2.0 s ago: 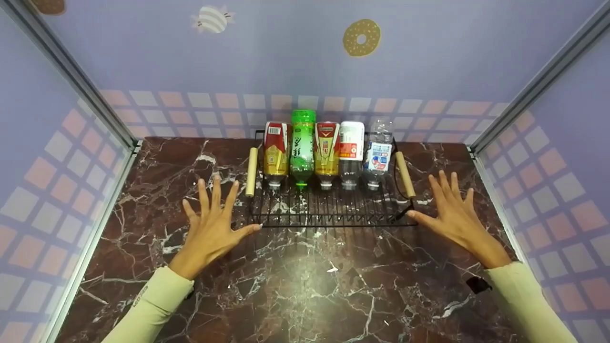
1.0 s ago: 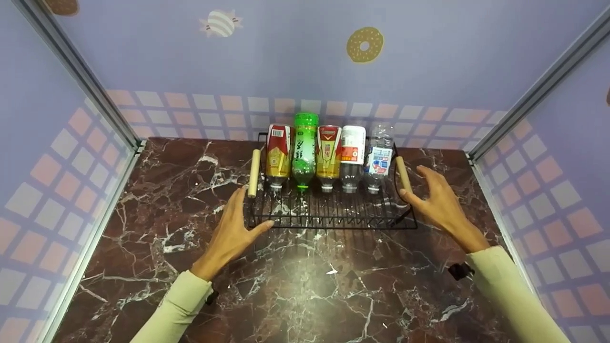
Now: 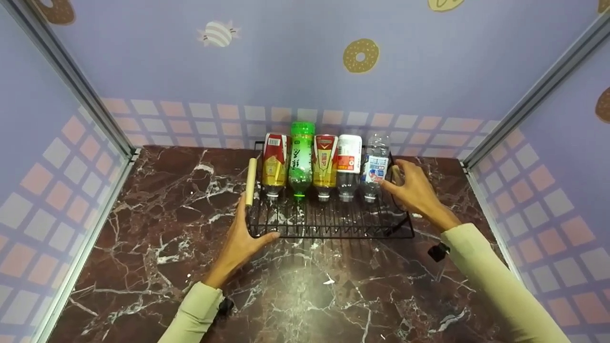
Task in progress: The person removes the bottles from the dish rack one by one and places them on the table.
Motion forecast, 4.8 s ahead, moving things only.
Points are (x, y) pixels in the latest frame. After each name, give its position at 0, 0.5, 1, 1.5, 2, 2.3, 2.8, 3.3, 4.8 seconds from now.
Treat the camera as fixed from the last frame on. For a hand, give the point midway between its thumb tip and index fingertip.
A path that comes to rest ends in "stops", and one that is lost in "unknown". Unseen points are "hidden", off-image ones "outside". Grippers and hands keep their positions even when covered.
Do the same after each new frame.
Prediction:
clear bottle with blue and white label: (376, 169) (376, 169) (376, 168) (376, 169) (376, 167) (382, 165) (387, 167) (393, 177) (386, 193)
right hand: (385, 167) (378, 163) (375, 159) (373, 159) (373, 160) (379, 155) (386, 159) (393, 165) (382, 184)

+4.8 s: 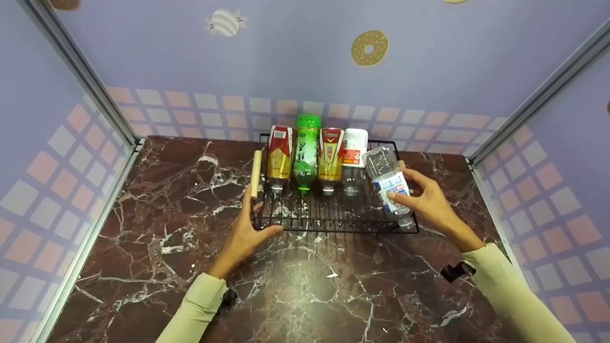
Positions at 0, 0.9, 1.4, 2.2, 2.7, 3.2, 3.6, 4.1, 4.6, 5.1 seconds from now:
clear bottle with blue and white label: (392, 188) (374, 195) (362, 199) (355, 199) (351, 207) (342, 213) (337, 215) (333, 219) (329, 221) (327, 221)
left hand: (263, 202) (263, 202) (263, 201) (262, 197) (280, 198) (307, 199) (316, 203) (319, 208) (320, 216) (322, 220)
right hand: (388, 179) (373, 190) (363, 195) (355, 194) (351, 202) (343, 208) (338, 211) (336, 215) (333, 218) (329, 219)

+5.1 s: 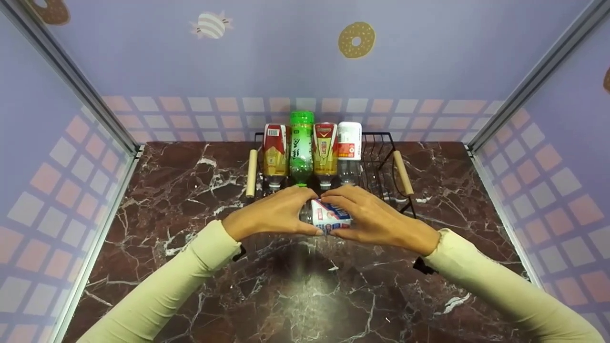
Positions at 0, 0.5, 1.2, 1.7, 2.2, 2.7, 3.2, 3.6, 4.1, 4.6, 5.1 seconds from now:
clear bottle with blue and white label: (322, 215) (322, 212) (313, 215) (300, 216) (278, 202) (236, 186) (226, 181) (217, 179) (221, 176) (223, 176) (233, 168)
left hand: (317, 214) (317, 213) (309, 215) (295, 215) (272, 202) (233, 186) (225, 183) (216, 180) (219, 177) (223, 177) (230, 169)
right hand: (324, 213) (325, 211) (329, 211) (329, 208) (334, 204) (337, 197) (343, 190) (346, 188) (349, 182) stops

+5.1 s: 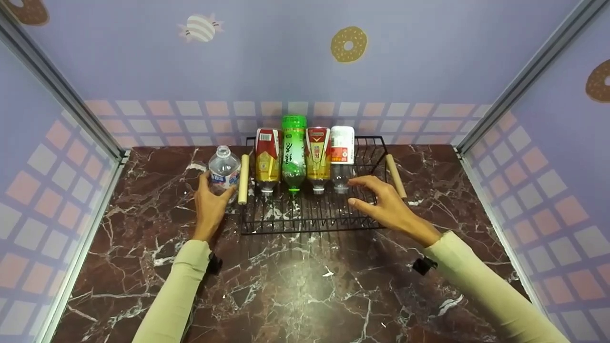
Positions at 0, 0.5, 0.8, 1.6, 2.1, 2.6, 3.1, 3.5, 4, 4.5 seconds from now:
clear bottle with blue and white label: (224, 174) (220, 168) (217, 165) (212, 162) stops
left hand: (221, 174) (217, 168) (215, 166) (210, 161) (207, 162) (199, 178) (220, 190) (236, 196) (249, 204) (250, 204)
right hand: (346, 188) (349, 187) (350, 185) (349, 187) (348, 185) (349, 180) (351, 178) (352, 178) (351, 176) (352, 172)

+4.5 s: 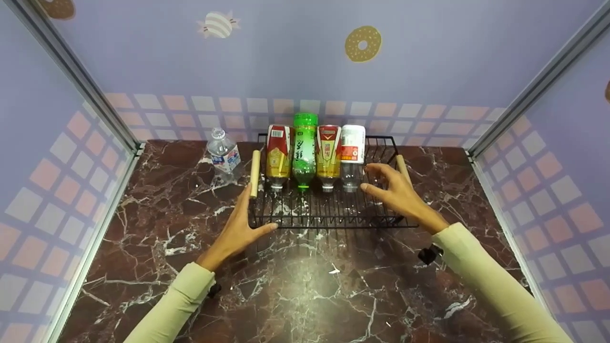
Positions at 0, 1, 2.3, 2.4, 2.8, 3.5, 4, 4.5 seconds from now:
clear bottle with white and red label: (352, 156) (352, 156) (352, 157) (352, 157) (352, 157) (359, 157) (363, 159) (369, 158)
right hand: (362, 171) (363, 156) (351, 155) (350, 156) (345, 157) (354, 157) (359, 158) (364, 160)

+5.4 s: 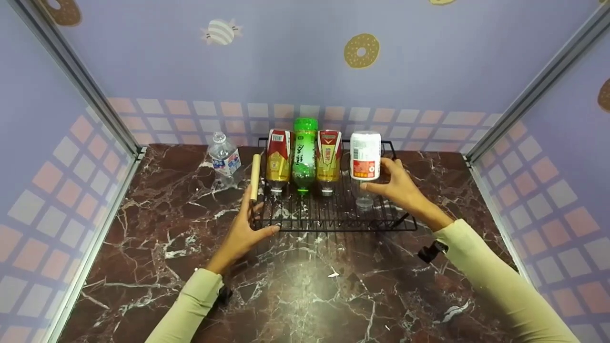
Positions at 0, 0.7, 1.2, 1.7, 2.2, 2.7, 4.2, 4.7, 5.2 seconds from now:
clear bottle with white and red label: (365, 171) (357, 178) (350, 184) (346, 188) (344, 191) (342, 195) (327, 220) (324, 226) (319, 230)
left hand: (260, 202) (260, 202) (260, 202) (260, 202) (258, 201) (264, 201) (290, 207) (303, 217) (313, 224)
right hand: (362, 170) (356, 177) (352, 182) (350, 187) (349, 191) (347, 194) (338, 218) (335, 221) (333, 224)

